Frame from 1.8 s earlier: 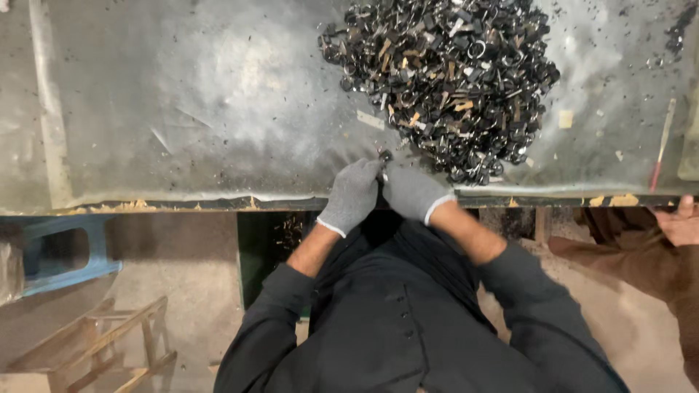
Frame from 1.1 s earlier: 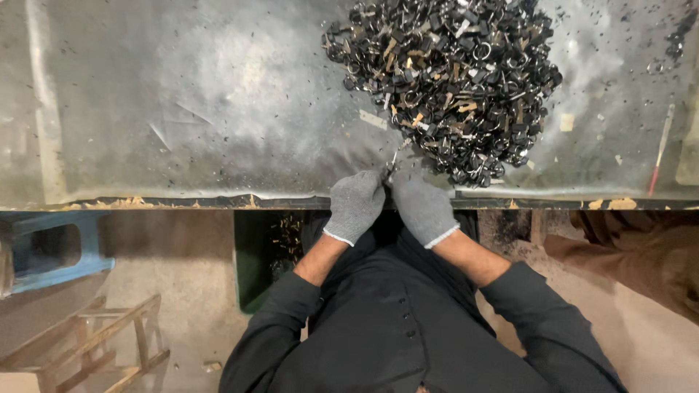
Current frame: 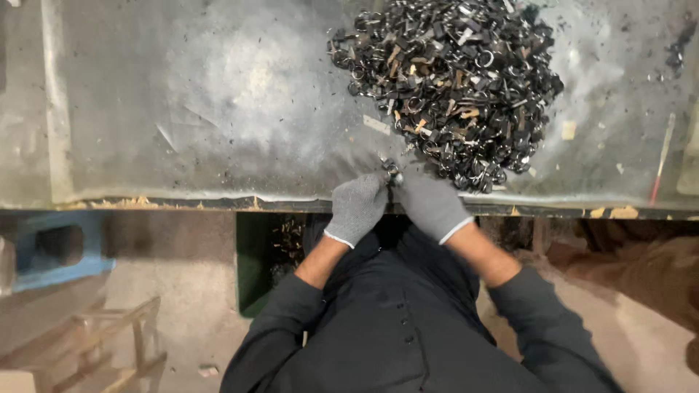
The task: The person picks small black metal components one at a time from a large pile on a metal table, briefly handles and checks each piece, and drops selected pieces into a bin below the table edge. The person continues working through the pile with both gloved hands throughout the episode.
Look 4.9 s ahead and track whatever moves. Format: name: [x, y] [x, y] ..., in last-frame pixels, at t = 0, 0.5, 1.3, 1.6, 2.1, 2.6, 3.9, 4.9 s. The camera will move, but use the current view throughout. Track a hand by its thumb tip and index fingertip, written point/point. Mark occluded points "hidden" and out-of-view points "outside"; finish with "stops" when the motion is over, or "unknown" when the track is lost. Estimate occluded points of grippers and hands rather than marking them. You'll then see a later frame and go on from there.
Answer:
small metal trimming tool: [399, 179] [392, 172] [392, 164] [391, 161] [388, 155] [387, 157] hidden [389, 157]
left hand: [379, 188]/[381, 180] [341, 132]/[350, 121] [374, 160]/[373, 147] [371, 162]/[376, 150] [369, 161]/[372, 151] [369, 160]/[366, 154] [366, 164]/[378, 141] [374, 162]/[371, 164]
right hand: [398, 188]/[408, 177] [392, 183]/[403, 174] [388, 175]/[403, 165] [399, 168]/[400, 161] [391, 162]/[402, 156] [395, 156]/[400, 149] [391, 166]/[394, 157] [398, 159]/[405, 157]

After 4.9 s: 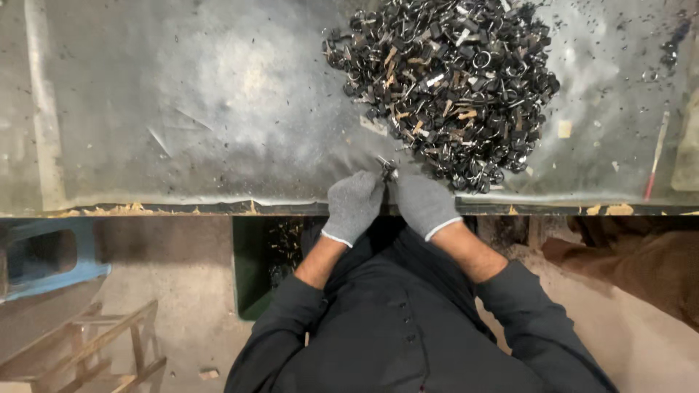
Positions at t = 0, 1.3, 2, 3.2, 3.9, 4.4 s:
black-headed keys on a ring: [388, 167] [387, 168] [384, 165] [390, 162] [375, 175] hidden
left hand: [381, 182]/[377, 184] [378, 173]/[370, 149] [371, 177]/[375, 171] [368, 181]/[381, 161] [371, 188]/[367, 187] [315, 185]/[314, 182]
right hand: [403, 177]/[409, 174] [396, 189]/[406, 176] [398, 183]/[402, 181] [392, 181]/[396, 171] [380, 197]/[385, 192] [394, 191]/[399, 176]

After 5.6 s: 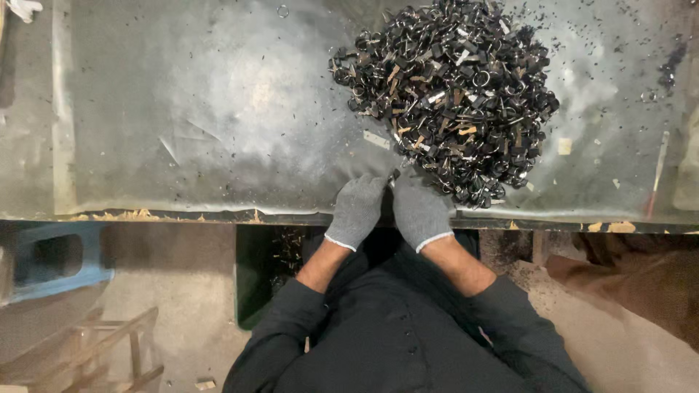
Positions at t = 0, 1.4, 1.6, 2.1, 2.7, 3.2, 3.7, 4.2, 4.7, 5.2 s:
small metal trimming tool: [392, 184] [397, 189] [398, 192] [402, 199] [396, 187] [399, 188] [401, 190] [396, 186] [392, 183] [392, 181]
left hand: [381, 190]/[384, 180] [378, 198]/[374, 197] [379, 196]/[374, 196] [380, 200]/[385, 182] [376, 187]/[376, 176] [376, 186]/[378, 180] [377, 189]/[375, 173] [379, 191]/[380, 187] [380, 187]/[382, 182] [375, 186]/[384, 177]
right hand: [410, 187]/[418, 167] [390, 199]/[399, 194] [404, 194]/[410, 190] [400, 209]/[402, 192] [392, 196]/[403, 183] [402, 188]/[410, 175] [399, 196]/[401, 181] [393, 200]/[401, 191] [403, 188]/[406, 169] [392, 191]/[398, 179]

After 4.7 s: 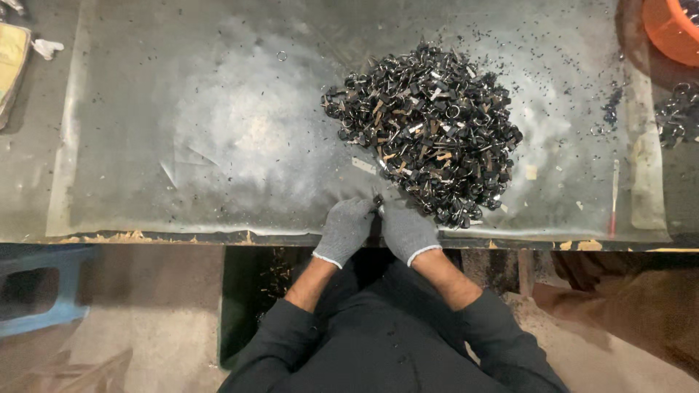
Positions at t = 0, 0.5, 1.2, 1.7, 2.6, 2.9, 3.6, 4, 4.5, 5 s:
small metal trimming tool: [381, 211] [381, 209] [387, 209] [388, 214] [388, 222] [388, 218] [389, 225] [382, 226] [404, 218] [411, 227]
left hand: [370, 214]/[372, 209] [366, 213]/[373, 205] [371, 215]/[374, 206] [367, 219]/[377, 200] [373, 223]/[366, 222] [371, 227]/[367, 226] [371, 225]/[370, 218] [371, 228]/[368, 225] [311, 249]/[298, 242] [397, 204]/[388, 189]
right hand: [392, 215]/[394, 198] [382, 218]/[387, 208] [378, 221]/[382, 203] [393, 221]/[391, 212] [399, 228]/[400, 216] [381, 231]/[387, 224] [393, 228]/[396, 211] [383, 236]/[389, 223] [396, 229]/[405, 216] [401, 232]/[410, 215]

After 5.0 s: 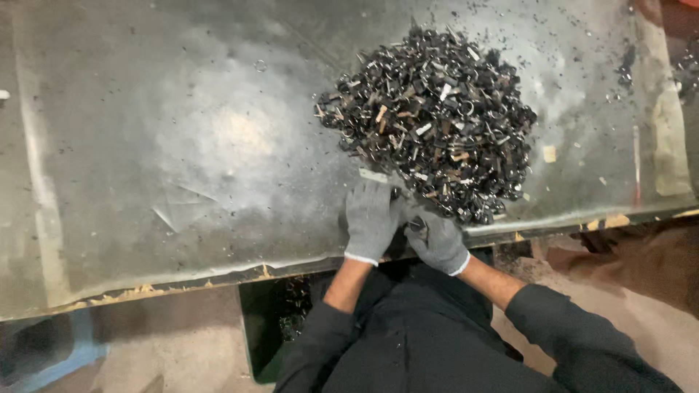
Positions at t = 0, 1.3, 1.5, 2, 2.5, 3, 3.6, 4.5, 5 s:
black-headed keys on a ring: [394, 193] [382, 217] [386, 221] [383, 204] [389, 205] [382, 208] [380, 208] [378, 204] [383, 209]
small metal trimming tool: [417, 224] [392, 224] [401, 222] [396, 219] [391, 217] [386, 215] [393, 216] [386, 229] [398, 225]
left hand: [400, 204]/[389, 189] [381, 229]/[380, 217] [371, 234]/[375, 222] [376, 219]/[366, 200] [378, 221]/[375, 213] [377, 223]/[372, 207] [373, 230]/[375, 218] [372, 230]/[375, 210] [378, 231]/[372, 229]
right hand: [408, 230]/[414, 211] [383, 226]/[380, 195] [391, 229]/[392, 207] [396, 229]/[398, 211] [403, 217]/[401, 207] [393, 225]/[403, 222] [395, 230]/[391, 194] [399, 230]/[392, 199] [400, 237]/[404, 219]

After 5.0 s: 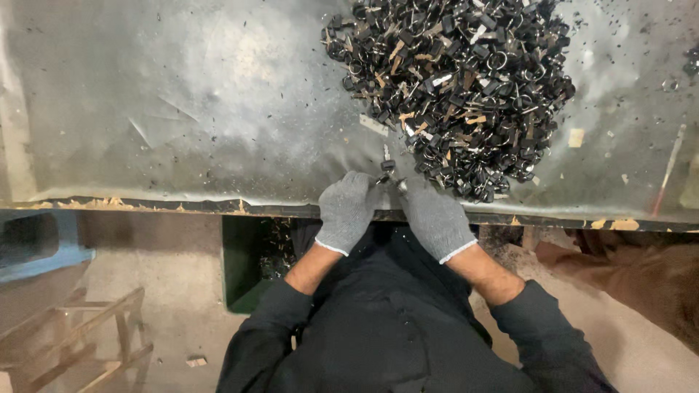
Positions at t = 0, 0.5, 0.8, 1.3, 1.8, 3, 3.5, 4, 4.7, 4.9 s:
black-headed keys on a ring: [388, 166] [386, 166] [390, 168] [384, 152] [385, 158] [383, 157] [387, 164] hidden hidden hidden
black-headed keys on a ring: hidden hidden hidden hidden hidden hidden hidden hidden [387, 168] [378, 156]
small metal trimming tool: [401, 186] [393, 182] [402, 186] [400, 177] [388, 175] [389, 178] [398, 178] [391, 180] stops
left hand: [377, 188]/[371, 185] [380, 187]/[376, 187] [370, 198]/[379, 182] [380, 170]/[381, 153] [374, 181]/[374, 172] [372, 181]/[371, 176] [378, 191]/[373, 193] [347, 167]/[348, 163] [384, 179]/[386, 167] [374, 175]/[365, 152]
right hand: [399, 199]/[408, 181] [400, 183]/[410, 151] [398, 200]/[407, 165] [396, 191]/[406, 154] [392, 186]/[399, 159] [396, 187]/[404, 141] [392, 192]/[399, 165] [395, 193]/[399, 164] [396, 197]/[400, 178] [392, 192]/[403, 156]

